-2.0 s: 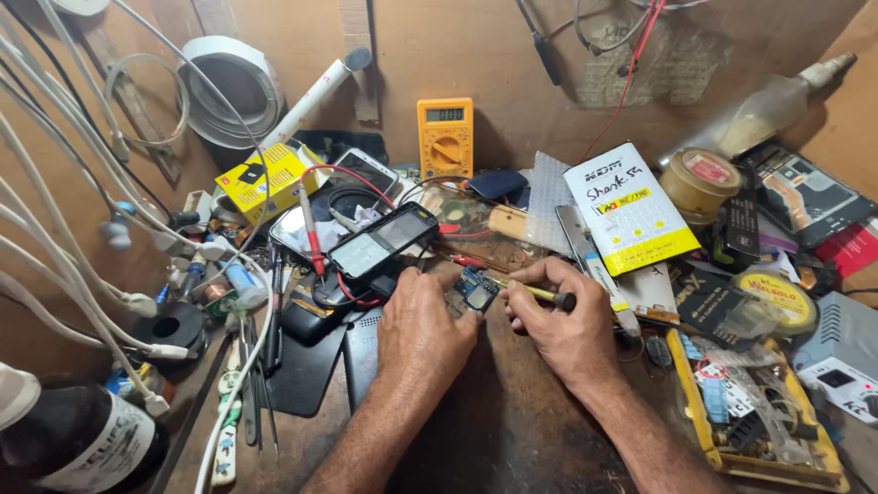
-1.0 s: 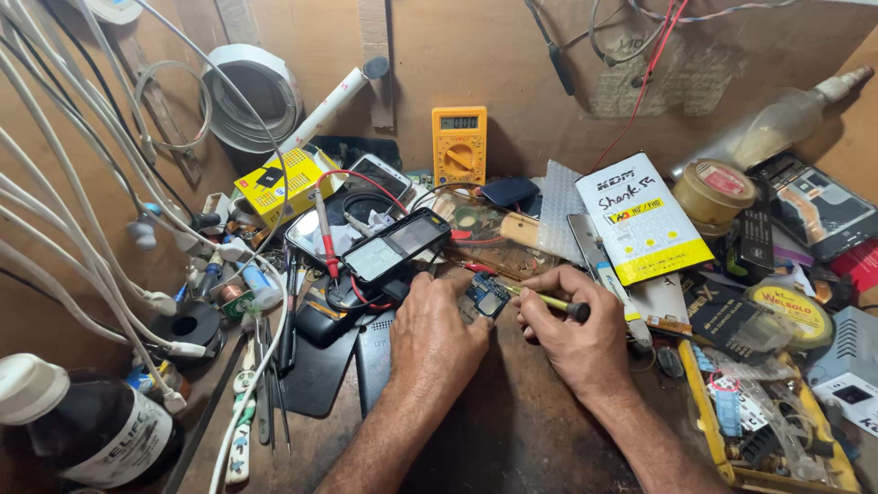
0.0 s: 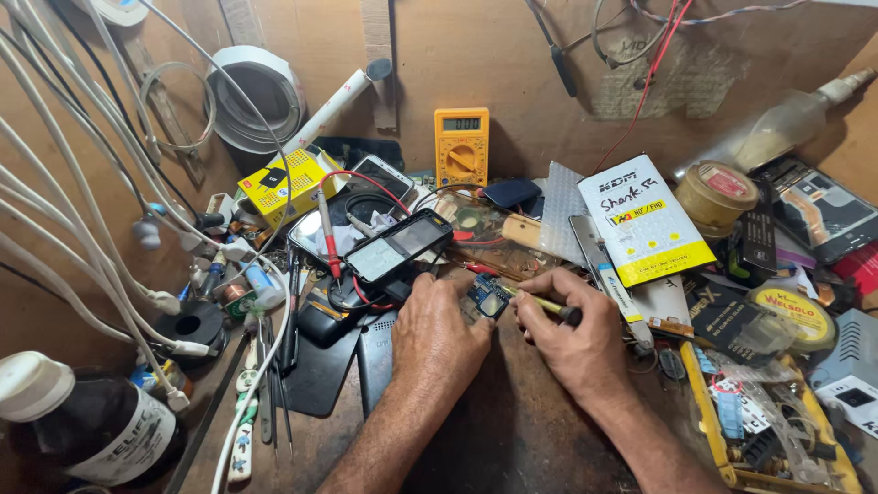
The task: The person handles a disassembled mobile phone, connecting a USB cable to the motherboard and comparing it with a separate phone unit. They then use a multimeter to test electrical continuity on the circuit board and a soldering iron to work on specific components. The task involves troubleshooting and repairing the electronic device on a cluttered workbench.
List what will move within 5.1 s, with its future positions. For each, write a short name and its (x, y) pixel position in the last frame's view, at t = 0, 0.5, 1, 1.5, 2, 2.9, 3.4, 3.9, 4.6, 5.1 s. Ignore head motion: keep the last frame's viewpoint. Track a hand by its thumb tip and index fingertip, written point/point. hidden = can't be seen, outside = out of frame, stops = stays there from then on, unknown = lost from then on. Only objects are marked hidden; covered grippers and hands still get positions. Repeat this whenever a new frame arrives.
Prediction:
yellow screwdriver with black cap: (542, 303) (546, 301) (541, 300) (547, 298) (547, 300) (546, 301) (546, 301) (562, 294) (551, 299) (551, 299)
right hand: (522, 295)/(520, 294) (520, 294)/(518, 293) (520, 295)/(517, 293) (521, 292)/(518, 289) (521, 292)/(518, 291) (522, 294)/(524, 296) (524, 296)/(524, 295) (537, 283)/(536, 280) (523, 296)/(529, 295) (522, 296)/(526, 296)

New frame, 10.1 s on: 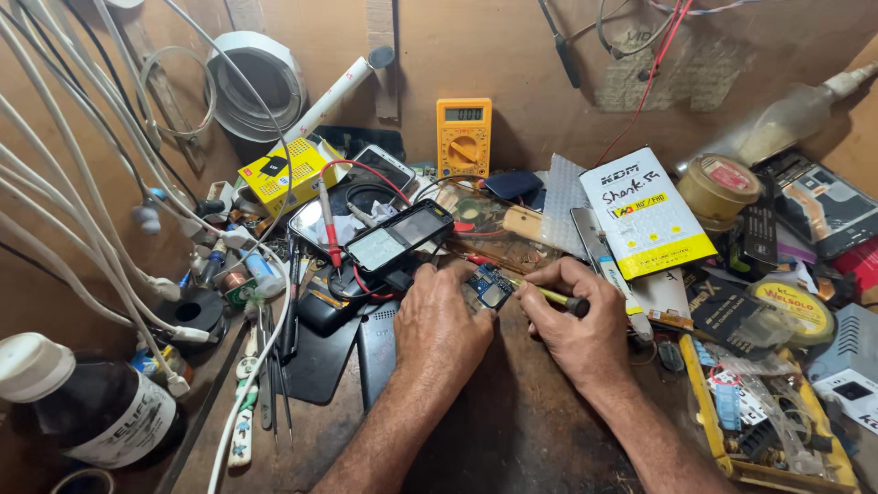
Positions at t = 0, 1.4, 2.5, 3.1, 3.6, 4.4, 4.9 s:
blue phone circuit board: (490, 288) (490, 289) (486, 301) (454, 268) (440, 239) (515, 312) (507, 319)
yellow screwdriver with black cap: (549, 294) (551, 295) (562, 285) (526, 313) (491, 309) (527, 274) (524, 279)
left hand: (488, 312)/(468, 270) (487, 312)/(467, 271) (484, 289)/(465, 279) (453, 260)/(429, 248) (438, 237)/(414, 230) (473, 280)/(461, 273) (482, 350)/(470, 307)
right hand: (524, 290)/(530, 290) (524, 287)/(527, 290) (539, 276)/(539, 262) (511, 315)/(519, 301) (513, 331)/(511, 307) (540, 302)/(545, 280) (556, 289)/(557, 274)

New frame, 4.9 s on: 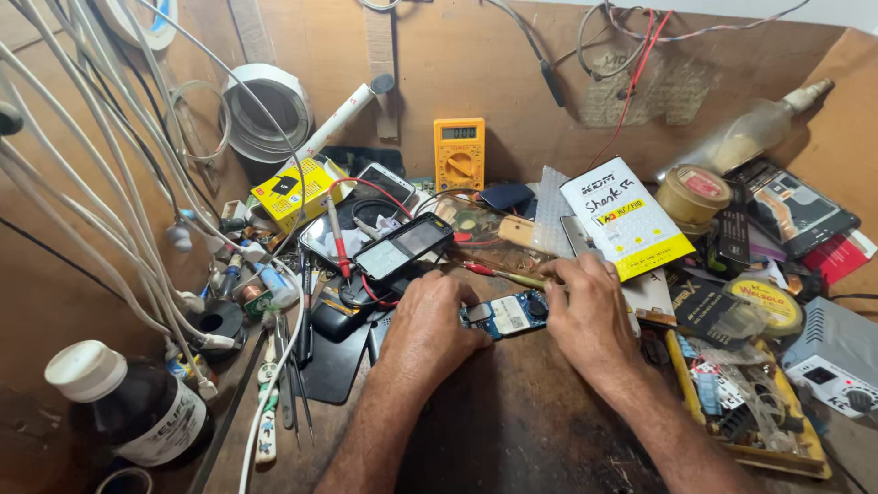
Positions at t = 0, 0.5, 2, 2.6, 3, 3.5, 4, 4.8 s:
purple soldering iron: hidden hidden hidden hidden outside outside (565, 303) (584, 319)
left hand: (483, 344)/(471, 306) (488, 344)/(470, 308) (874, 352)/outside outside outside (612, 282)/(635, 240) (468, 339)/(464, 295) (480, 341)/(454, 282)
right hand: (549, 288)/(550, 274) (559, 297)/(566, 293) outside outside outside outside (536, 290)/(531, 283) (548, 309)/(544, 305)

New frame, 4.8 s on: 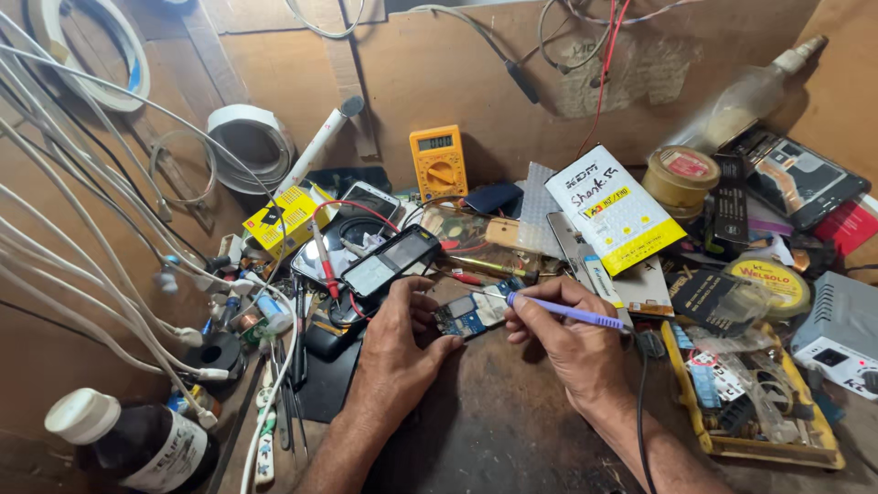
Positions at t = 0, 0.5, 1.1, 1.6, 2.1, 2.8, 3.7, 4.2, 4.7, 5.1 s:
blue phone circuit board: (473, 314) (474, 307) (470, 308) (469, 307) (471, 309) (498, 306) (482, 324) (491, 310) (466, 332) (466, 332)
purple soldering iron: (560, 310) (569, 304) (553, 308) (541, 305) (544, 304) (596, 281) (600, 275) (861, 292) outside outside
left hand: (458, 342)/(426, 286) (450, 340)/(432, 299) (432, 313)/(430, 299) (432, 315)/(431, 300) (429, 311)/(430, 301) (482, 328)/(456, 313) (478, 318)/(464, 310) (492, 325)/(468, 302) (603, 341)/(583, 309) (594, 329)/(580, 306)
right hand: (521, 303)/(519, 300) (534, 295)/(531, 290) (515, 298)/(510, 292) (501, 301)/(497, 297) (508, 297)/(504, 291) (563, 259)/(561, 256) (573, 254)/(575, 251) (789, 282)/(789, 265) outside outside

